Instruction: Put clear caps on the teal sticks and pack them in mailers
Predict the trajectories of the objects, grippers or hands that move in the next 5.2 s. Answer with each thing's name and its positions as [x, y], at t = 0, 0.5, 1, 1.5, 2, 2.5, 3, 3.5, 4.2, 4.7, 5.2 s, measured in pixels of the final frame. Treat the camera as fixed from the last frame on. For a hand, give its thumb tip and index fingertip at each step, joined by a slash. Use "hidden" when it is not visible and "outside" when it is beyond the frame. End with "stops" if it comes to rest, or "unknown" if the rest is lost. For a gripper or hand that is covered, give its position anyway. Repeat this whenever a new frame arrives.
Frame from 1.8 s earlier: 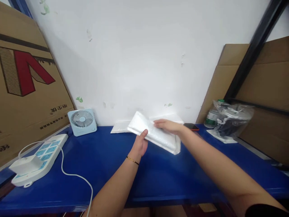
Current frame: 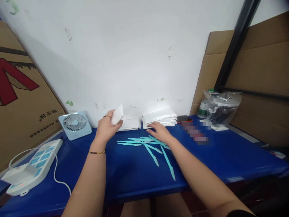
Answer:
white padded mailer: [116, 117] [102, 118] [96, 141] [94, 148] stops
left hand: [122, 122]/[117, 112] [106, 111]/[100, 107] [92, 130]/[57, 128] [148, 152]/[144, 133] [146, 151]/[142, 133] [143, 153]/[142, 137] [143, 152]/[144, 140] [146, 152]/[147, 146] [141, 138]/[141, 140] [141, 137]/[141, 139] [144, 144]/[142, 143]
right hand: [148, 130]/[147, 127] [164, 140]/[167, 140] [174, 158]/[174, 157] [166, 166]/[162, 136] [161, 149]/[150, 130] [162, 143]/[156, 130] [157, 148]/[149, 135] [151, 145]/[151, 144] [158, 134]/[159, 135] [155, 134]/[156, 136] [154, 141]/[156, 140]

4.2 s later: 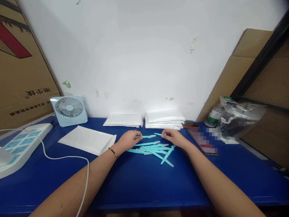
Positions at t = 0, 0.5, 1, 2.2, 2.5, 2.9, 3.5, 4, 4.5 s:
left hand: [143, 138]/[142, 140] [142, 137]/[142, 138] [145, 145]/[142, 144] [144, 143]/[142, 142] [143, 142]/[141, 144] [147, 145]/[144, 145] [139, 138]/[138, 139] [147, 144]/[145, 145] [145, 143]/[143, 143]
right hand: [162, 137]/[163, 138] [159, 136]/[159, 138] [157, 144]/[159, 143] [163, 145]/[164, 143] [161, 140]/[163, 141] [166, 152]/[167, 149] [167, 143]/[169, 142] [161, 144]/[163, 144] [177, 150]/[175, 147]

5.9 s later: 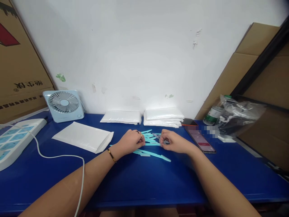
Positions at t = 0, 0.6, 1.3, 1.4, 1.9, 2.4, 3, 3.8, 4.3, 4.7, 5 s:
left hand: [145, 143]/[143, 145] [139, 137]/[138, 138] [141, 135]/[138, 138] [138, 134]/[137, 136] [149, 151]/[148, 148] [140, 145]/[140, 139] [144, 150]/[143, 150] [142, 142]/[139, 137] [140, 145]/[138, 144] [144, 142]/[141, 133] [143, 141]/[141, 133]
right hand: [163, 145]/[162, 146] [175, 135]/[175, 136] [161, 136]/[161, 136] [163, 135]/[163, 134] [162, 155]/[164, 154] [158, 143]/[160, 142] [151, 152]/[149, 148] [158, 140]/[159, 137] [153, 144]/[155, 143] [183, 124]/[185, 117] [176, 126]/[175, 122]

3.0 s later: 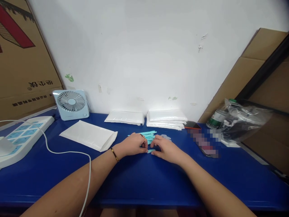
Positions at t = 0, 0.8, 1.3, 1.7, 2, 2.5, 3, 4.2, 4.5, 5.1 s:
stack of white mailers: [167, 119] [167, 119] [167, 119] [166, 119] [165, 118] [160, 116] stops
left hand: [147, 151]/[146, 151] [145, 142]/[143, 138] [144, 145]/[141, 144] [147, 143]/[145, 133] [146, 142]/[145, 134] [146, 141]/[144, 133] [143, 140]/[143, 133] [143, 148]/[141, 146] [143, 143]/[141, 144] [144, 132]/[145, 133]
right hand: [154, 153]/[152, 149] [162, 141]/[162, 139] [156, 145]/[158, 144] [186, 127]/[188, 119] [180, 129]/[178, 124] [182, 126]/[178, 121] [186, 125]/[182, 120] [178, 133]/[173, 128] [162, 147]/[159, 144] [163, 133]/[159, 130]

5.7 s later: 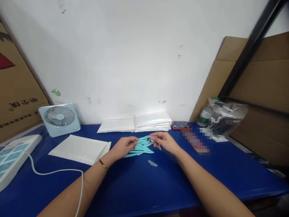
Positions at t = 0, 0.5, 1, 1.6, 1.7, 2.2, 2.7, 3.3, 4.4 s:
teal stick: [144, 139] [140, 140] [140, 141] [131, 168] [131, 172] stops
teal stick: hidden hidden hidden hidden hidden hidden [140, 147] [141, 148] [138, 169]
clear plastic cap: [152, 140] [142, 142] [139, 143] [135, 166] stops
clear plastic cap: hidden hidden hidden hidden hidden hidden hidden [151, 147] [152, 171]
left hand: [138, 142]/[139, 142] [139, 142]/[139, 146] [138, 143]/[139, 146] [137, 153]/[137, 150] [134, 155]/[133, 152] [132, 156]/[132, 157] [134, 152]/[134, 153] [136, 151]/[135, 152] [132, 150]/[132, 151]
right hand: [152, 139]/[148, 137] [150, 138]/[148, 138] [149, 138]/[148, 139] [149, 165]/[149, 163] [151, 168]/[151, 164] [160, 158]/[155, 157] [159, 152]/[156, 150] [150, 148]/[152, 149] [158, 146]/[159, 146]

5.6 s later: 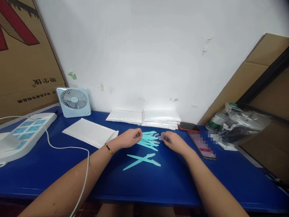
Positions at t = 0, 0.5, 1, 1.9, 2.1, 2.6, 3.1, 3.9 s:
teal stick: [148, 137] [149, 138] [148, 137] [147, 154] stops
teal stick: hidden hidden hidden hidden hidden [150, 137] [148, 150] [148, 150]
clear plastic cap: [162, 137] [160, 138] [160, 138] [158, 156] stops
clear plastic cap: hidden hidden hidden hidden [167, 137] [161, 137] [159, 152] [159, 152]
right hand: [165, 140]/[162, 141] [162, 139]/[159, 139] [162, 138]/[159, 138] [170, 142]/[169, 143] [169, 140]/[168, 140] [163, 135]/[161, 135] [168, 138]/[166, 138] [172, 147]/[171, 144]

